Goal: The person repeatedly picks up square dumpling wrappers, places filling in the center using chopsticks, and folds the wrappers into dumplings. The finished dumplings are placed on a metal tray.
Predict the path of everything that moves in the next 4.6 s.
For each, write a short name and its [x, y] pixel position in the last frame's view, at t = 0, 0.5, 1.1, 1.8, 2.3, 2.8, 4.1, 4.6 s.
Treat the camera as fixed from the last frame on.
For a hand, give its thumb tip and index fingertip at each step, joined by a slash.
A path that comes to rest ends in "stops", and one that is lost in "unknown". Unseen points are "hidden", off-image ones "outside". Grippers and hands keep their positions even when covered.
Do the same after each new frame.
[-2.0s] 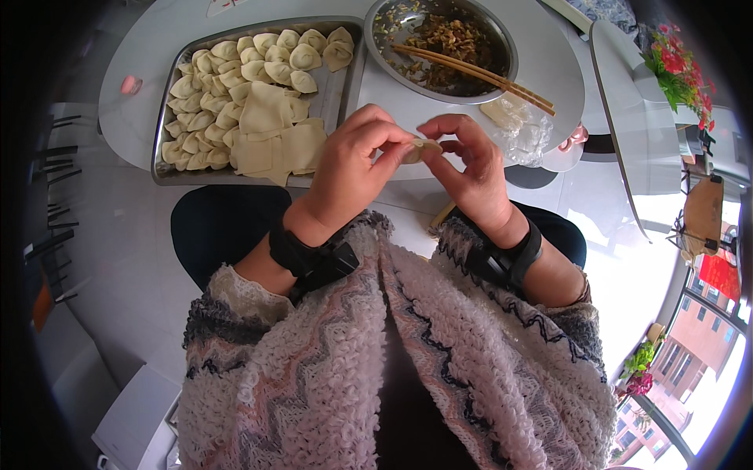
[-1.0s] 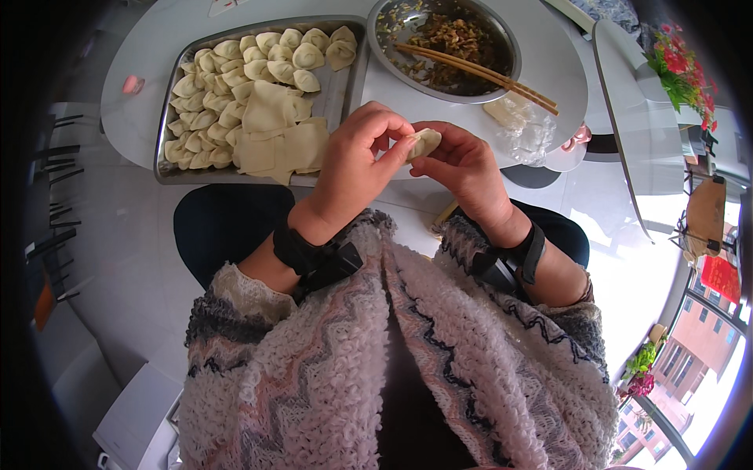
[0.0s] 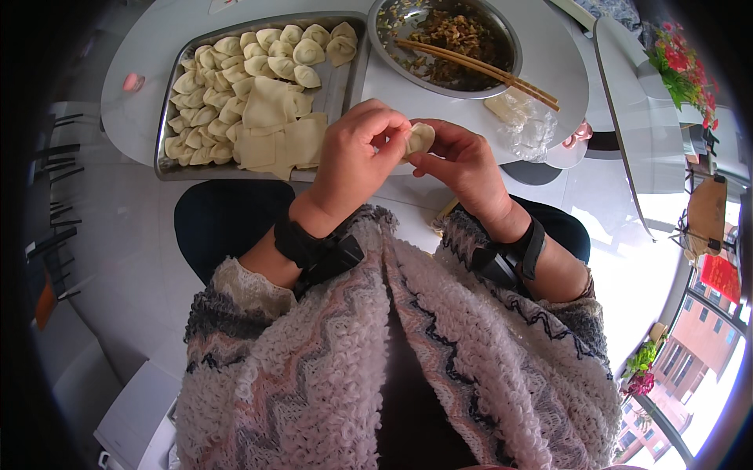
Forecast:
folded dumpling: [419, 139] [419, 139] [417, 143] [413, 150] [414, 150] [428, 124] stops
left hand: [406, 132]/[404, 127] [408, 130]/[410, 122] [407, 128]/[412, 122] [410, 133]/[411, 126] [416, 139]/[410, 131] [398, 115]/[402, 128] [407, 125]/[394, 127] [407, 130]/[412, 121]
right hand: [412, 159]/[406, 127] [413, 160]/[410, 132] [412, 163]/[411, 138] [410, 167]/[407, 143] [409, 170]/[406, 142] [429, 138]/[428, 119] [431, 136]/[430, 114] [427, 141]/[426, 119]

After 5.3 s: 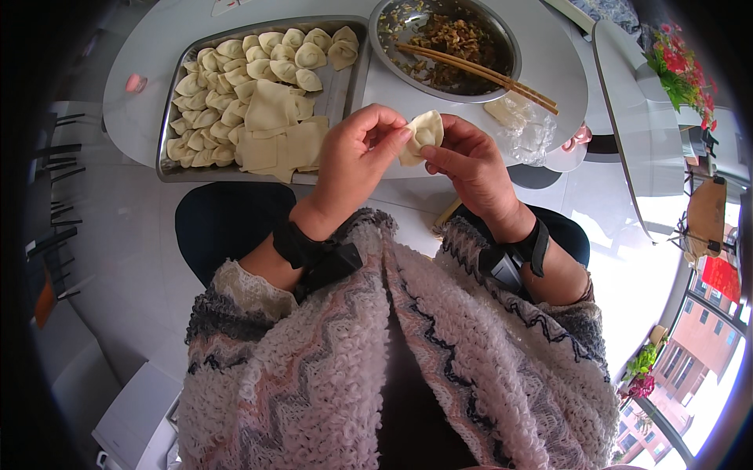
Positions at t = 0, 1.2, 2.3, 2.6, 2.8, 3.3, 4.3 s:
folded dumpling: [422, 135] [411, 128] [424, 154] [424, 154] [419, 159] [401, 147] [321, 64]
left hand: [409, 135]/[404, 129] [410, 131]/[424, 109] [426, 165]/[438, 137] [422, 161]/[437, 139] [424, 159]/[441, 141] [412, 151]/[427, 131] [314, 57]/[315, 54]
right hand: [425, 152]/[422, 128] [437, 134]/[437, 126] [433, 144]/[429, 134] [431, 140]/[426, 129] [422, 148]/[419, 134] [407, 140]/[409, 130] [441, 112]/[434, 81]

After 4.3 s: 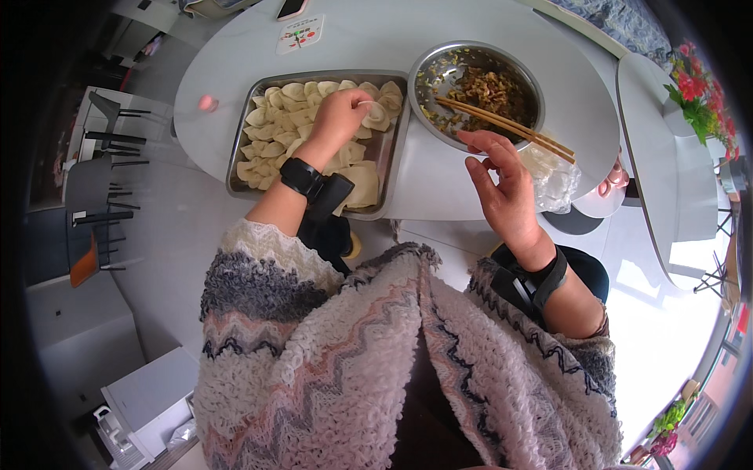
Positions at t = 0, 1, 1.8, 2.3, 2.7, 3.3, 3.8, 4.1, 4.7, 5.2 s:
square dumpling wrapper: [330, 147] [330, 147] [328, 142] [362, 143] [446, 171] [435, 179] [435, 175] [432, 168] [425, 158] [417, 146]
pair of wooden chopsticks: [507, 125] [507, 125] [507, 125] [507, 125] [507, 125] [507, 125] [507, 123] [539, 123] [543, 140] [532, 134]
left hand: [368, 105]/[369, 102] [321, 119]/[315, 120] [325, 131]/[318, 123] [346, 128]/[355, 116] [431, 151]/[446, 156] [426, 170]/[445, 159] [420, 163]/[444, 153] [414, 155]/[436, 148] [411, 154]/[422, 142] [404, 144]/[418, 129]
right hand: [470, 162]/[463, 135] [475, 158]/[467, 136] [474, 160]/[465, 139] [455, 177]/[445, 161] [472, 163]/[458, 156] [515, 158]/[516, 155] [554, 136]/[548, 132] [599, 131]/[576, 130] [594, 135]/[571, 142] [585, 134]/[556, 135]

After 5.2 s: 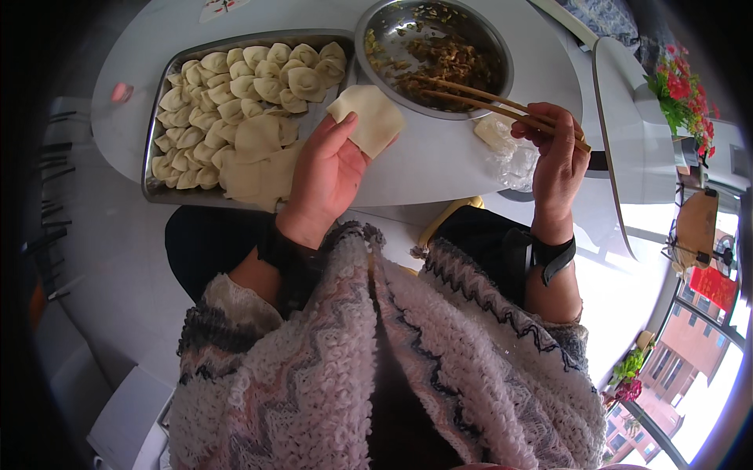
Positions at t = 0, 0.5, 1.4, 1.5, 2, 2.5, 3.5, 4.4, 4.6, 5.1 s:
square dumpling wrapper: [368, 119] [367, 121] [374, 123] [373, 123] [375, 119] [372, 111] [371, 110] [366, 106] stops
pair of wooden chopsticks: [507, 107] [501, 90] [513, 108] [512, 106] [499, 105] [496, 103] [495, 95] [479, 93] stops
left hand: [351, 114]/[367, 94] [350, 116]/[367, 97] [353, 114]/[372, 101] [351, 114]/[372, 101] [349, 108]/[373, 96] [344, 98]/[371, 89] [340, 98]/[374, 89] [335, 93]/[368, 83] [334, 93]/[366, 82] [332, 93]/[363, 79]
right hand: [571, 115]/[534, 110] [560, 105]/[537, 101] [582, 109]/[551, 107] [579, 109]/[550, 105] [562, 108]/[537, 105] [560, 110]/[537, 106] [588, 120]/[568, 115] [568, 113]/[547, 110] stops

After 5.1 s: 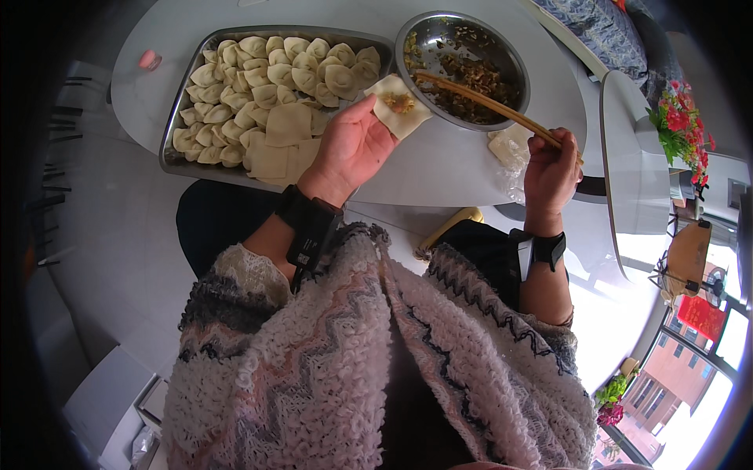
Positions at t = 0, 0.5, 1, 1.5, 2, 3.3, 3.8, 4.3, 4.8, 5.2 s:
square dumpling wrapper: [399, 106] [397, 106] [395, 112] [407, 130] [434, 184] [432, 176] [427, 175] stops
pair of wooden chopsticks: [501, 110] [499, 117] [516, 112] [494, 109] [501, 110] stops
left hand: [372, 92]/[400, 85] [372, 93]/[401, 85] [370, 98]/[397, 91] [378, 115]/[409, 106] [404, 161]/[439, 162] [410, 166]/[437, 155] [433, 193]/[438, 160] [433, 181]/[444, 167] stops
right hand: [575, 137]/[558, 134] [575, 139]/[558, 137] [580, 140]/[566, 138] [534, 131]/[527, 121] [482, 174]/[470, 150] [451, 198]/[452, 181] [446, 182]/[448, 172] [456, 174]/[451, 159] [455, 177]/[452, 167] [455, 175]/[449, 169]

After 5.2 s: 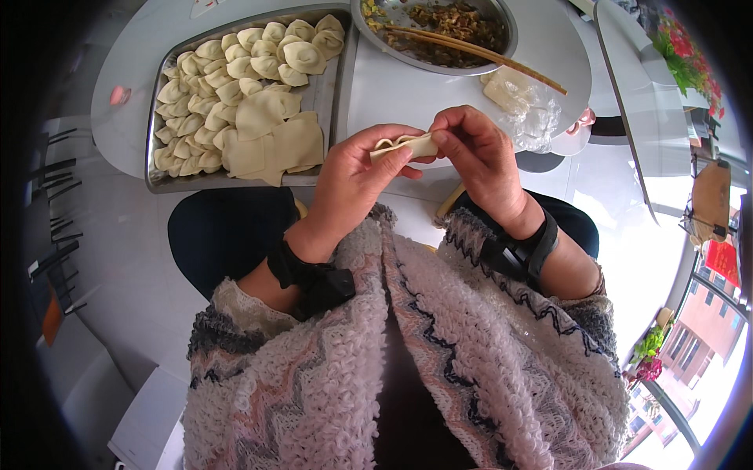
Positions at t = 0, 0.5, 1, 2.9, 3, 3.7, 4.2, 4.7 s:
left hand: [409, 148]/[423, 133] [410, 149]/[423, 133] [412, 152]/[423, 134] [420, 162]/[424, 140] stops
right hand: [440, 134]/[431, 129] [433, 146]/[429, 133] [433, 144]/[432, 137] [427, 153]/[426, 143] [429, 150]/[429, 143] [425, 154]/[425, 141] [429, 150]/[426, 143] [424, 155]/[420, 143]

